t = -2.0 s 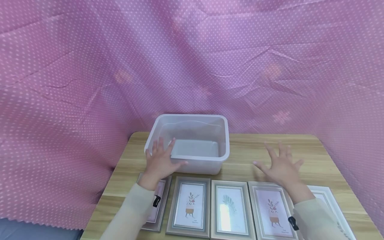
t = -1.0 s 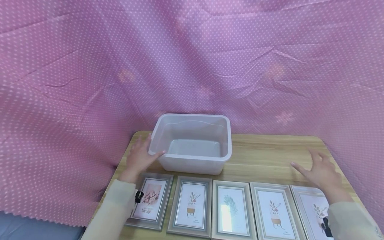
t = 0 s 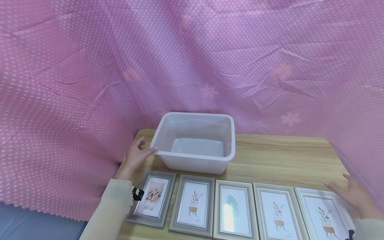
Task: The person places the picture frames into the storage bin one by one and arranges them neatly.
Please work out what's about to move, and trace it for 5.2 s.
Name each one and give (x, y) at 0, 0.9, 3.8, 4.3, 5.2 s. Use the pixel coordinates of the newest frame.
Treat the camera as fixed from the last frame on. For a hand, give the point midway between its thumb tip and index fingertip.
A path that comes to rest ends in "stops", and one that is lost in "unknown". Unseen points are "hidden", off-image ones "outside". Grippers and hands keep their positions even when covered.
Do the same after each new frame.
white picture frame with potted plant print: (325, 219) (325, 219) hidden hidden (327, 165)
right hand: (335, 177) (333, 190) unknown

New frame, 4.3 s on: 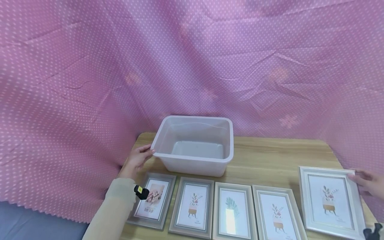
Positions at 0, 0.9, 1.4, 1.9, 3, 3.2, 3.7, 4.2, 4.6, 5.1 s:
white picture frame with potted plant print: hidden (318, 163) (301, 143) (280, 123) (243, 113) (236, 117) (228, 123) (225, 126) (224, 130) (224, 135)

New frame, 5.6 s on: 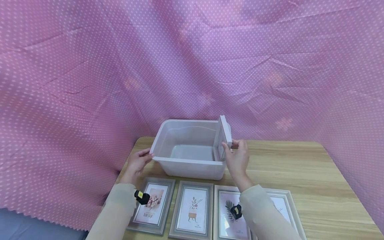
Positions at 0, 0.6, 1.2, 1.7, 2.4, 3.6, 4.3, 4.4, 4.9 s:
right hand: (224, 142) (223, 145) (222, 147) (222, 150) (223, 150) (244, 166) (268, 173) (271, 174) (280, 180)

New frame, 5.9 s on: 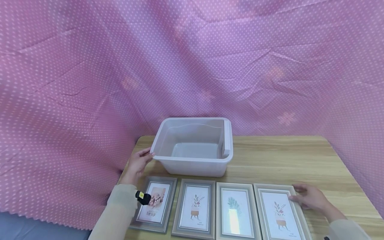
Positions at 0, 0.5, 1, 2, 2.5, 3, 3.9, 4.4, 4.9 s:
beige picture frame with potted plant print: (280, 215) (280, 215) (281, 214) (284, 200) (284, 192) (285, 175) (275, 146) (267, 128) (260, 113)
right hand: (287, 192) (288, 192) (289, 190) (296, 173) (299, 163) (303, 153) (292, 136) (284, 125) (278, 114)

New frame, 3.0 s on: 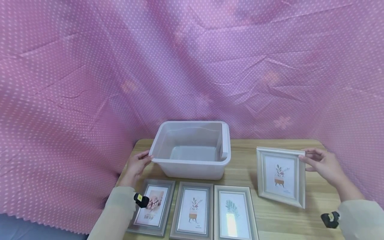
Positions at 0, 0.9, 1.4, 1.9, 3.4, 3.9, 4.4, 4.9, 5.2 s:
beige picture frame with potted plant print: (280, 176) (270, 147) (262, 129) (256, 115) (215, 119) (210, 131) (211, 138) (211, 141) (213, 142)
right hand: (297, 154) (287, 138) (279, 127) (273, 117) (222, 121) (213, 133) (210, 141) (210, 146) (210, 148)

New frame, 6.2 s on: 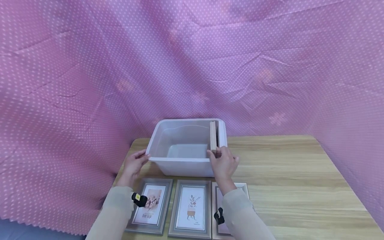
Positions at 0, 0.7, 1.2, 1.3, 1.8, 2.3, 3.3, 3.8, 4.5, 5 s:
right hand: (208, 151) (210, 150) (211, 150) (211, 150) (214, 149) (219, 158) (232, 172) (236, 178) (240, 187) (241, 187)

